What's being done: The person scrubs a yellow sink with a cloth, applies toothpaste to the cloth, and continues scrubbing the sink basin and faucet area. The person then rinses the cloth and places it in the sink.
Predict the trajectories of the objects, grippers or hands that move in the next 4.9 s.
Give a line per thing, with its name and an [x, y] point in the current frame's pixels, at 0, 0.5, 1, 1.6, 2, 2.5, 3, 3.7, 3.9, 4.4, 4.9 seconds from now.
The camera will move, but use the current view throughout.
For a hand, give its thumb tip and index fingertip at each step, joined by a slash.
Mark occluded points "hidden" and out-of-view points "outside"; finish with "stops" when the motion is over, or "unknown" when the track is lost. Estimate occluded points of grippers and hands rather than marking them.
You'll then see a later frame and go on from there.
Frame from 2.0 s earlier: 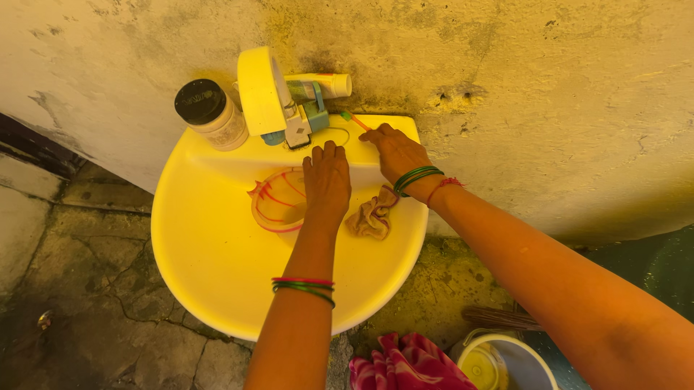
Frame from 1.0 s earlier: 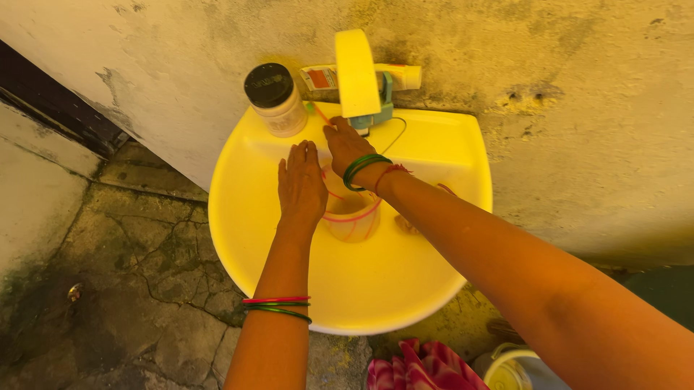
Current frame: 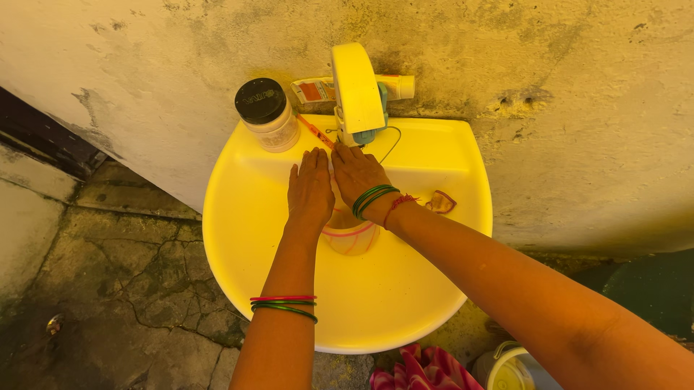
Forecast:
orange toothbrush: [314, 130] [343, 136] stops
white toothbrush with striped handle: hidden hidden hidden outside outside outside outside outside outside [542, 154] [460, 132]
left hand: [322, 186]/[322, 153] [327, 188]/[329, 156] [407, 167]/[403, 143] [638, 200]/[639, 164] outside outside outside outside outside [487, 164]/[482, 127] [398, 153]/[405, 129]
right hand: [340, 175]/[335, 153] [346, 182]/[339, 163] [428, 171]/[413, 139] [660, 215]/[680, 176] outside outside outside outside outside [537, 150]/[521, 136] [433, 124]/[429, 115]

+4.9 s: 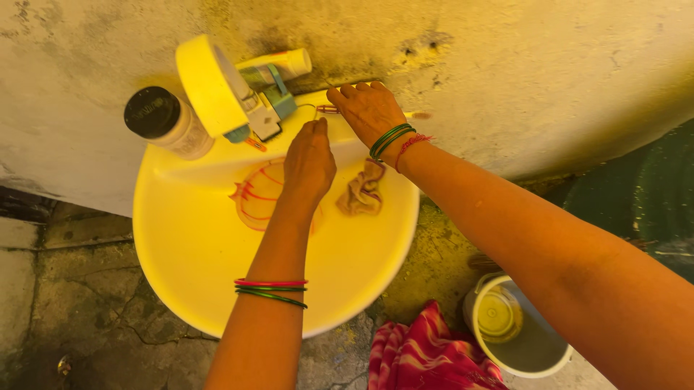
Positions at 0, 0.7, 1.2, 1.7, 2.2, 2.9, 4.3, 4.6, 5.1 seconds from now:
white toothbrush with striped handle: [369, 112] [350, 100] [349, 102] [358, 102] [346, 107] stops
metal tongue cleaner: hidden hidden hidden hidden hidden hidden [535, 118] [387, 114] [320, 126]
left hand: [320, 144]/[322, 118] [327, 142]/[328, 116] [326, 150]/[327, 119] [363, 123]/[349, 95] [500, 139]/[487, 107] outside [460, 129]/[446, 90] [349, 135]/[327, 98] [289, 158]/[271, 124]
right hand: [346, 107]/[339, 99] [343, 120]/[338, 113] [351, 125]/[341, 114] [379, 116]/[366, 96] [508, 142]/[510, 114] outside [517, 101]/[520, 84] [390, 78]/[396, 72] [327, 84]/[329, 82]

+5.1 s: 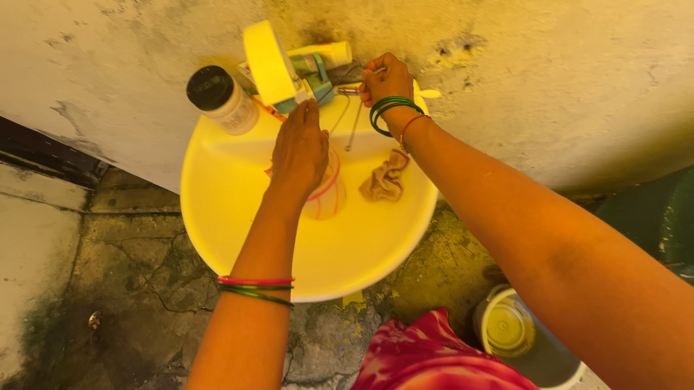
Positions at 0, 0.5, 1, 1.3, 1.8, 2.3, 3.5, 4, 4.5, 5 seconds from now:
metal tongue cleaner: [356, 108] [380, 108] [352, 88] [337, 115] [332, 119] hidden [320, 122] stops
translucent mug with red stripes: [324, 186] [324, 186] [324, 186] [324, 186] [324, 186] [324, 186] [303, 199] [300, 227] [302, 204] [271, 200]
brown cloth: [384, 179] [384, 179] [384, 179] [384, 179] [384, 179] [384, 179] [361, 194] [365, 207] [378, 190] [365, 206]
left hand: [324, 133]/[312, 101] [316, 137]/[303, 101] [326, 131]/[313, 100] [321, 133]/[307, 103] [319, 137]/[306, 107] [308, 149]/[303, 130] [311, 173]/[303, 163] [318, 174]/[298, 176] [261, 167]/[260, 197] [292, 215]/[294, 192]
right hand: [366, 71]/[368, 69] [391, 68]/[393, 68] [381, 67]/[388, 64] [360, 82]/[369, 77] [349, 102]/[340, 88] [328, 143]/[320, 140] [369, 195]/[367, 190] [369, 205]/[368, 190] [390, 203]/[382, 194] [371, 216]/[359, 207]

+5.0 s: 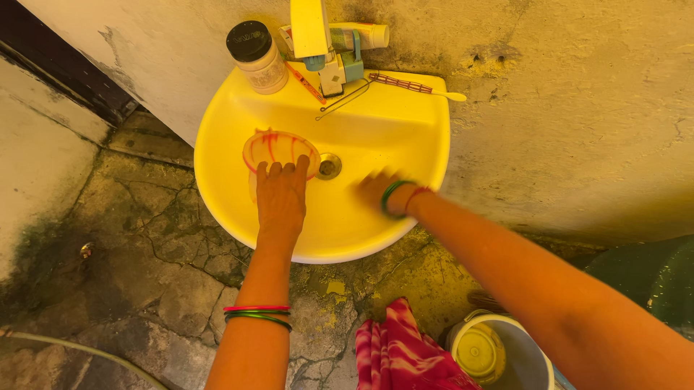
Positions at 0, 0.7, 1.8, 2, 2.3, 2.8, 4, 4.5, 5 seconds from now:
translucent mug with red stripes: [280, 160] [282, 155] [262, 164] [262, 164] [262, 164] [262, 164] [247, 149] [251, 148] [268, 155]
brown cloth: [369, 193] [334, 216] [398, 182] [396, 180] [397, 183] [389, 187] [374, 173] [371, 192] [360, 172]
left hand: [296, 183]/[302, 161] [313, 196]/[315, 174] [303, 211]/[302, 179] [304, 209]/[303, 177] [304, 208]/[300, 177] [302, 206]/[303, 178] [269, 167]/[271, 164] [275, 177]/[281, 168] [283, 165]/[282, 148]
right hand: [372, 206]/[362, 195] [341, 223]/[324, 215] [397, 181]/[402, 174] [384, 183]/[398, 178] [376, 199]/[381, 187] [384, 195]/[385, 185] [371, 187]/[366, 171] [367, 205]/[366, 190] [353, 170]/[359, 177]

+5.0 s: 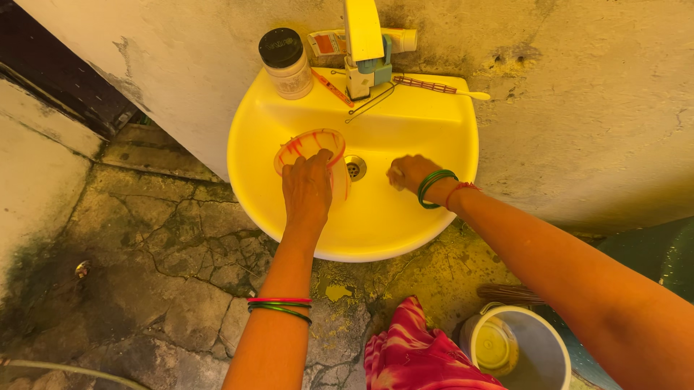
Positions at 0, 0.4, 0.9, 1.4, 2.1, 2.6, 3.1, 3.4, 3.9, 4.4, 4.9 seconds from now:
translucent mug with red stripes: [314, 160] [326, 168] [382, 135] [572, 109] outside outside outside outside outside hidden hidden
brown cloth: [397, 174] [382, 163] [408, 177] [408, 177] [408, 177] [408, 177] [408, 177] [408, 177] [408, 177] [387, 173] [377, 202]
left hand: [328, 170]/[328, 153] [332, 172]/[335, 153] [377, 139]/[371, 119] [535, 109]/[523, 80] outside outside outside outside [535, 159]/[525, 129] [379, 170]/[367, 145] [347, 186]/[346, 161]
right hand: [388, 173]/[392, 180] [374, 181]/[379, 152] [392, 147]/[402, 106] [578, 149]/[611, 131] outside outside outside outside [568, 184]/[576, 153] [392, 184]/[384, 151] [386, 208]/[374, 201]

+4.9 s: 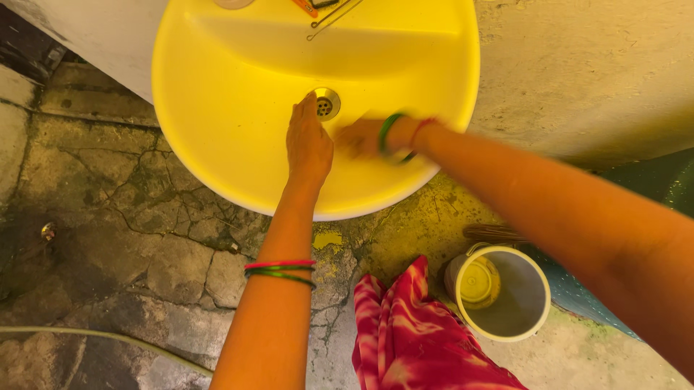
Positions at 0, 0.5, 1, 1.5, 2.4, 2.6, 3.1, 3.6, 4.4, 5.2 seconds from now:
brown cloth: [354, 142] [404, 88] [380, 53] [383, 135] [383, 135] [383, 135] [383, 135] [383, 135] [342, 89] [344, 75]
left hand: [316, 124]/[312, 92] [327, 123]/[318, 95] [325, 68]/[313, 35] [337, 10]/outside [323, 3]/outside [323, 2]/outside [325, 9]/outside [329, 23]/outside [318, 60]/[326, 60] [331, 48]/[342, 52]
right hand: [364, 148]/[351, 140] [416, 108]/[404, 92] [375, 42]/[385, 46] outside outside outside outside outside [332, 50]/[337, 49] [323, 7]/[333, 23]

